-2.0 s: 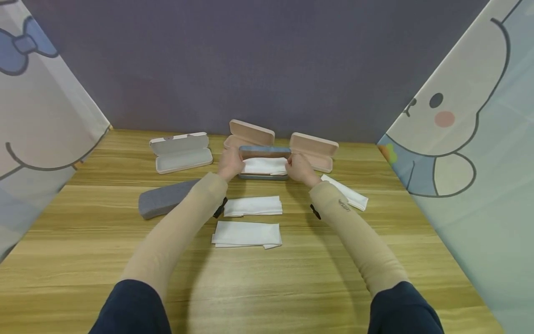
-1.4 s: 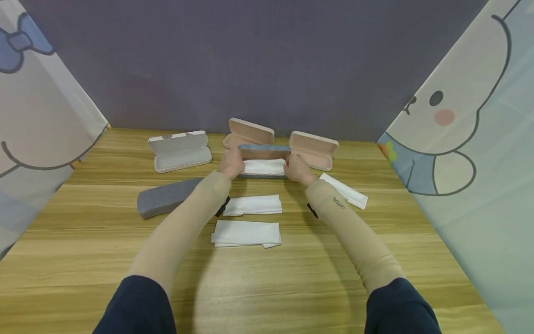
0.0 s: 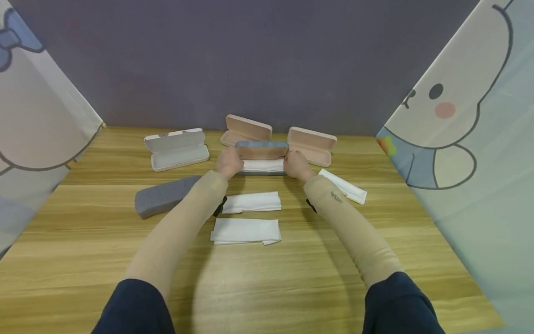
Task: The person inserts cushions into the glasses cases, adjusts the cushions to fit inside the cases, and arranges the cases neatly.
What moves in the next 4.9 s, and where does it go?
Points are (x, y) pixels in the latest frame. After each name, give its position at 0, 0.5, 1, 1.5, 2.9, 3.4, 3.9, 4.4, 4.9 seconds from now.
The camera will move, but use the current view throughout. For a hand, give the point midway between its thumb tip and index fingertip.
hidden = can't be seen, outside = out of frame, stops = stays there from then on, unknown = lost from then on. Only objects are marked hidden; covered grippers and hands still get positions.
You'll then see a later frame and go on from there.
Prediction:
left hand: (236, 160) (238, 159) (241, 147) (238, 143) (238, 145) (240, 147) stops
right hand: (288, 163) (289, 160) (288, 153) (285, 144) (281, 150) (281, 154) (283, 157) stops

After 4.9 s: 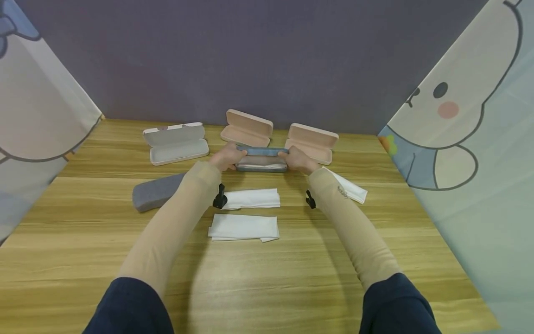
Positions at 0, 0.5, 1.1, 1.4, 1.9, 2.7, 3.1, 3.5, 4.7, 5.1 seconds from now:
blue glasses case: (262, 159) (263, 159) (262, 159) (262, 159) (262, 160) (261, 164) (259, 168) (258, 170) (258, 175) (258, 175)
left hand: (238, 145) (238, 146) (239, 150) (239, 152) (235, 163) (235, 169) (234, 175) (233, 174) (234, 186) (234, 184)
right hand: (283, 156) (282, 156) (282, 159) (282, 162) (281, 169) (279, 165) (277, 173) (277, 178) (277, 182) (278, 185)

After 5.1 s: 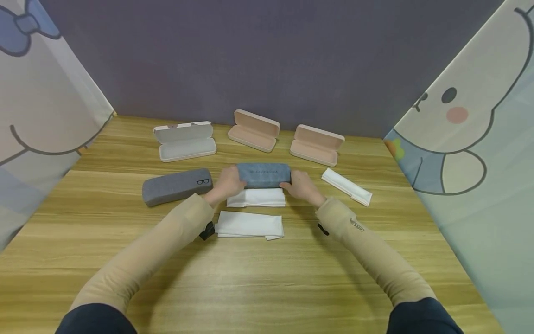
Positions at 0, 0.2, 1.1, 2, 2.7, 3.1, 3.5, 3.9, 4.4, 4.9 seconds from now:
folded white tissue cushion: (249, 225) (249, 225) (249, 225) (249, 225) (249, 225) (250, 225) (250, 226) (250, 226) (249, 211) (239, 191)
left hand: (240, 183) (240, 181) (230, 169) (227, 204) (219, 223) (217, 227) (217, 228) (220, 225) (215, 211) (203, 192)
right hand: (283, 185) (283, 184) (289, 174) (278, 198) (278, 221) (278, 227) (278, 229) (277, 229) (277, 210) (269, 188)

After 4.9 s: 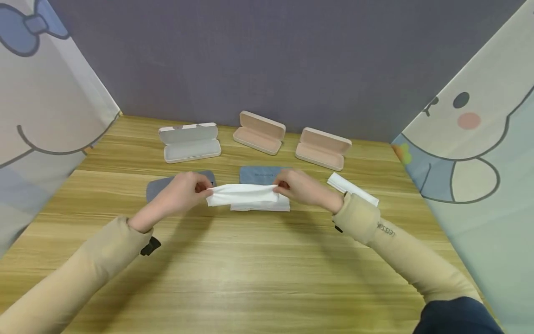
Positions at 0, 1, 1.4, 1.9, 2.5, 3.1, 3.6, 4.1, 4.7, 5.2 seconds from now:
folded white tissue cushion: (244, 195) (213, 152) (206, 148) (201, 142) (197, 143) (194, 149) (192, 151) stops
left hand: (207, 195) (178, 151) (171, 146) (165, 140) (162, 140) (156, 150) (155, 152) (154, 150) (162, 148) (160, 133)
right hand: (274, 192) (240, 144) (232, 139) (226, 134) (222, 137) (216, 141) (212, 142) (210, 144) (213, 144) (212, 126)

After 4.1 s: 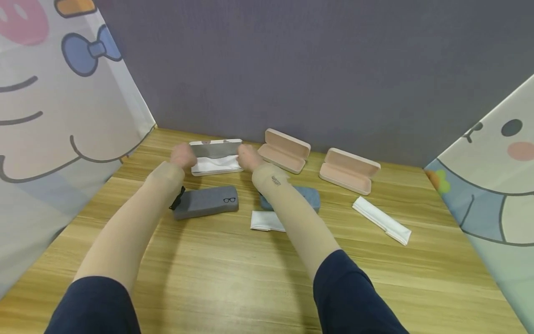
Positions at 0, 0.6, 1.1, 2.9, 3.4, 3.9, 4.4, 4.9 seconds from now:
left hand: (183, 160) (190, 159) (190, 145) (195, 153) (194, 156) stops
right hand: (235, 157) (237, 158) (238, 140) (239, 152) (239, 159) stops

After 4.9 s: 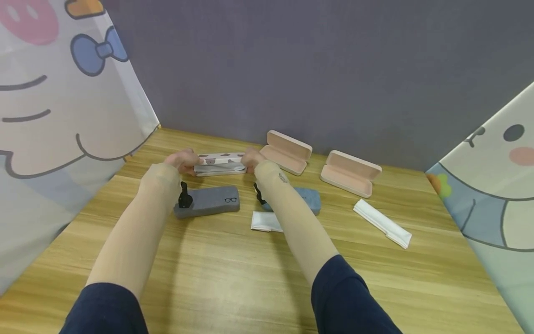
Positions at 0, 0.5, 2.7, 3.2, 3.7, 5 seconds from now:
white patterned glasses case: (220, 164) (220, 165) (207, 170) (203, 169) stops
left hand: (194, 158) (193, 159) (181, 170) (201, 137) (238, 146) (256, 213)
right hand: (242, 160) (241, 164) (232, 165) (258, 148) (286, 157) (310, 227)

